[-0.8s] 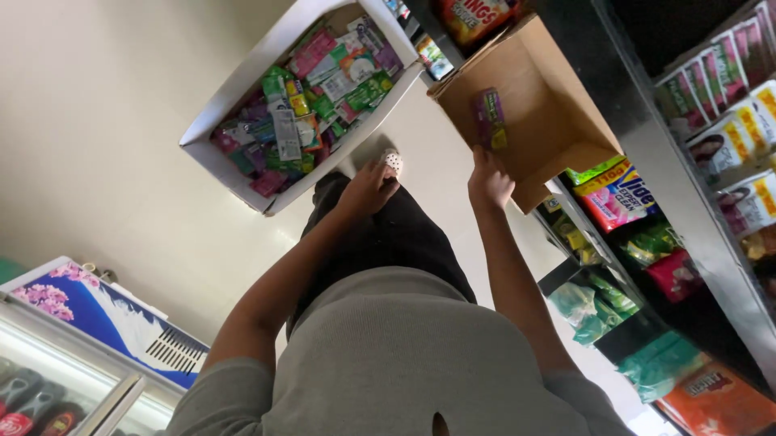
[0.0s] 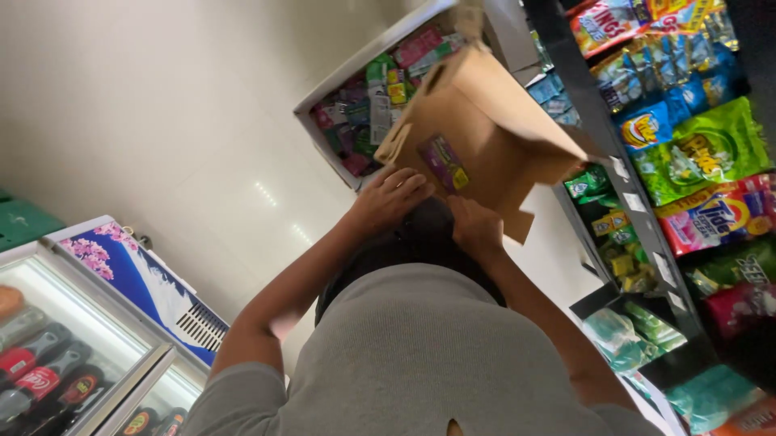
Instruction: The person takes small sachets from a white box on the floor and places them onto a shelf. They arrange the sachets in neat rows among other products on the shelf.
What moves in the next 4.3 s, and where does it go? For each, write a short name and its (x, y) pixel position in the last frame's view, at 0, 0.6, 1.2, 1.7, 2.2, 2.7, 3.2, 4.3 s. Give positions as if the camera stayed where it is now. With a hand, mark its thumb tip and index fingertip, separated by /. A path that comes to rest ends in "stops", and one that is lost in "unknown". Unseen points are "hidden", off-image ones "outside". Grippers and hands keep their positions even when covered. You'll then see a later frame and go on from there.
brown cardboard box: (479, 133) (392, 25) outside outside outside (362, 12) (347, 24) (337, 24)
purple Palmolive sachet: hidden hidden hidden hidden (483, 62) outside (363, 29) (350, 33)
left hand: (413, 204)/(429, 185) (369, 127)/(373, 117) (437, 52)/(438, 34) (452, 39)/(454, 27) (437, 12)/outside (390, 63)/(391, 39) (373, 64)/(376, 36) (356, 67)/(364, 37)
right hand: (455, 212)/(451, 201) (423, 113)/(412, 100) (504, 7)/outside (502, 58)/(498, 54) (479, 83)/(470, 71) (495, 13)/outside (452, 25)/(448, 24) (439, 103)/(439, 97)

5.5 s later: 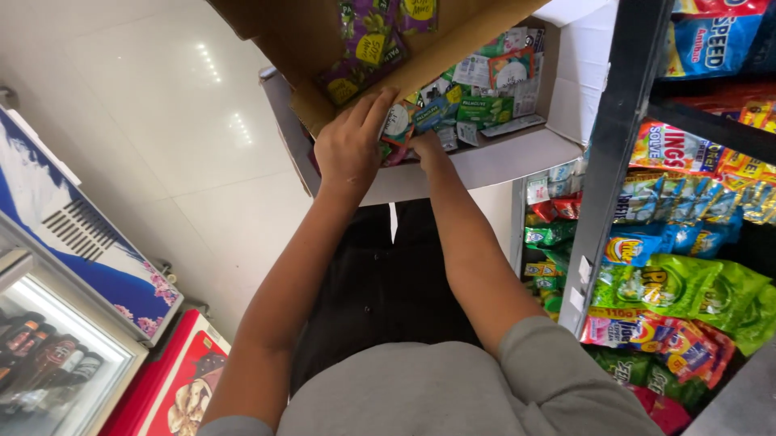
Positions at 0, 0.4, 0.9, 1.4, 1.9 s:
brown cardboard box: (364, 42) (364, 46) (361, 36) (367, 25) (373, 24)
purple Palmolive sachet: (371, 30) (370, 34) (376, 30) outside outside
purple Palmolive sachet: hidden (453, 121) (456, 45) (341, 35) (341, 32)
right hand: (405, 137)/(409, 130) (468, 112)/(471, 107) (502, 118)/(521, 88) (426, 87)/(426, 68) (429, 90)/(427, 70)

